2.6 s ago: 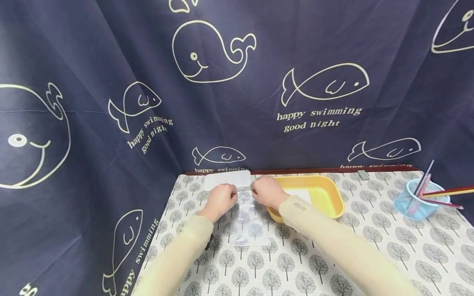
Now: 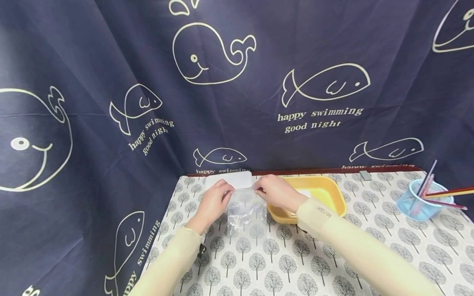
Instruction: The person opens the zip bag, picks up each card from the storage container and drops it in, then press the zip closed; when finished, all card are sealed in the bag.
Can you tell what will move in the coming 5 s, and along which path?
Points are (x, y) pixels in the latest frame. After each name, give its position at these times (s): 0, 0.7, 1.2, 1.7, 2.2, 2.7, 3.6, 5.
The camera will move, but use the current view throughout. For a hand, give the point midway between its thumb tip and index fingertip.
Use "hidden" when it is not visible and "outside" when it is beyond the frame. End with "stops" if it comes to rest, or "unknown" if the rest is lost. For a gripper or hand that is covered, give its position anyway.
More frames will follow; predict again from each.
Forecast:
clear plastic zip bag: (247, 212) (246, 197) (246, 194) (247, 192) (249, 191) (250, 190) (246, 190) (252, 202)
left hand: (237, 193) (238, 178) (238, 178) (244, 188) (250, 192) (251, 193) (252, 197) (245, 204)

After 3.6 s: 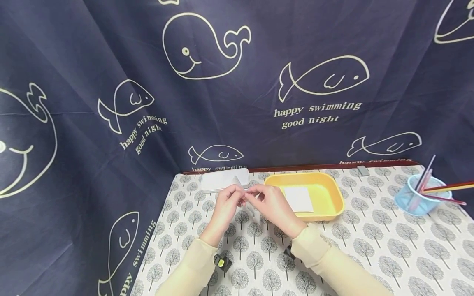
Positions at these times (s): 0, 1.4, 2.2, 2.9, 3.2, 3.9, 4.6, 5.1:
clear plastic zip bag: (243, 189) (248, 201) (246, 200) (245, 198) (246, 200) (245, 203) (243, 197) (242, 195)
left hand: (248, 196) (242, 203) (233, 207) (235, 188) (240, 180) (242, 182) (237, 180) (232, 188)
right hand: (249, 195) (260, 188) (264, 184) (256, 193) (255, 193) (260, 191) (262, 200) (262, 192)

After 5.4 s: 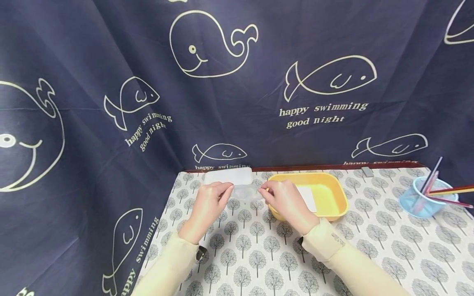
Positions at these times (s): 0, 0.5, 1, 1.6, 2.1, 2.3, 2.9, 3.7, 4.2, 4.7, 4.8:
right hand: (264, 190) (264, 189) (274, 189) (299, 176) (303, 192) (304, 198) (307, 204) (306, 202) (307, 200) stops

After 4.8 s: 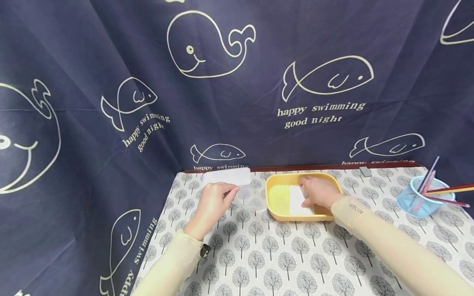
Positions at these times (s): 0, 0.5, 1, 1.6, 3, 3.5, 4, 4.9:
white paper card: (300, 201) (301, 200) (302, 198) (303, 193) (251, 189) (250, 195) stops
right hand: (306, 197) (309, 192) (315, 188) (315, 187) (274, 185) (268, 194) (262, 196) (255, 199)

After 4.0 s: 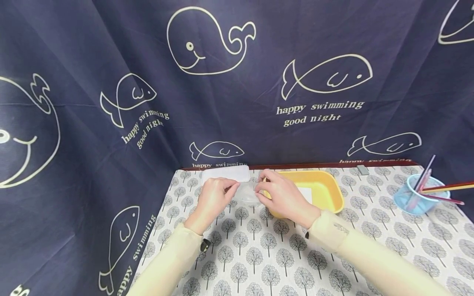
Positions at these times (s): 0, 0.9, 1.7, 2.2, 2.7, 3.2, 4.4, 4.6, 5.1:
right hand: (261, 194) (254, 197) (253, 196) (258, 188) (280, 173) (302, 180) (305, 200) stops

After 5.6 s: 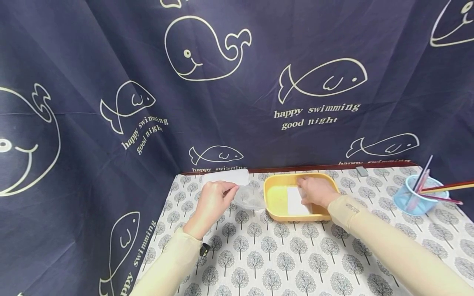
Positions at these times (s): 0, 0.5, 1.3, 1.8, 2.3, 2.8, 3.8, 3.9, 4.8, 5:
white paper card: (298, 201) (299, 201) (300, 200) (299, 198) (285, 182) (267, 179) (251, 198) stops
right hand: (305, 195) (310, 192) (313, 192) (312, 191) (302, 178) (289, 179) (268, 199) (266, 200) (257, 202) (256, 203)

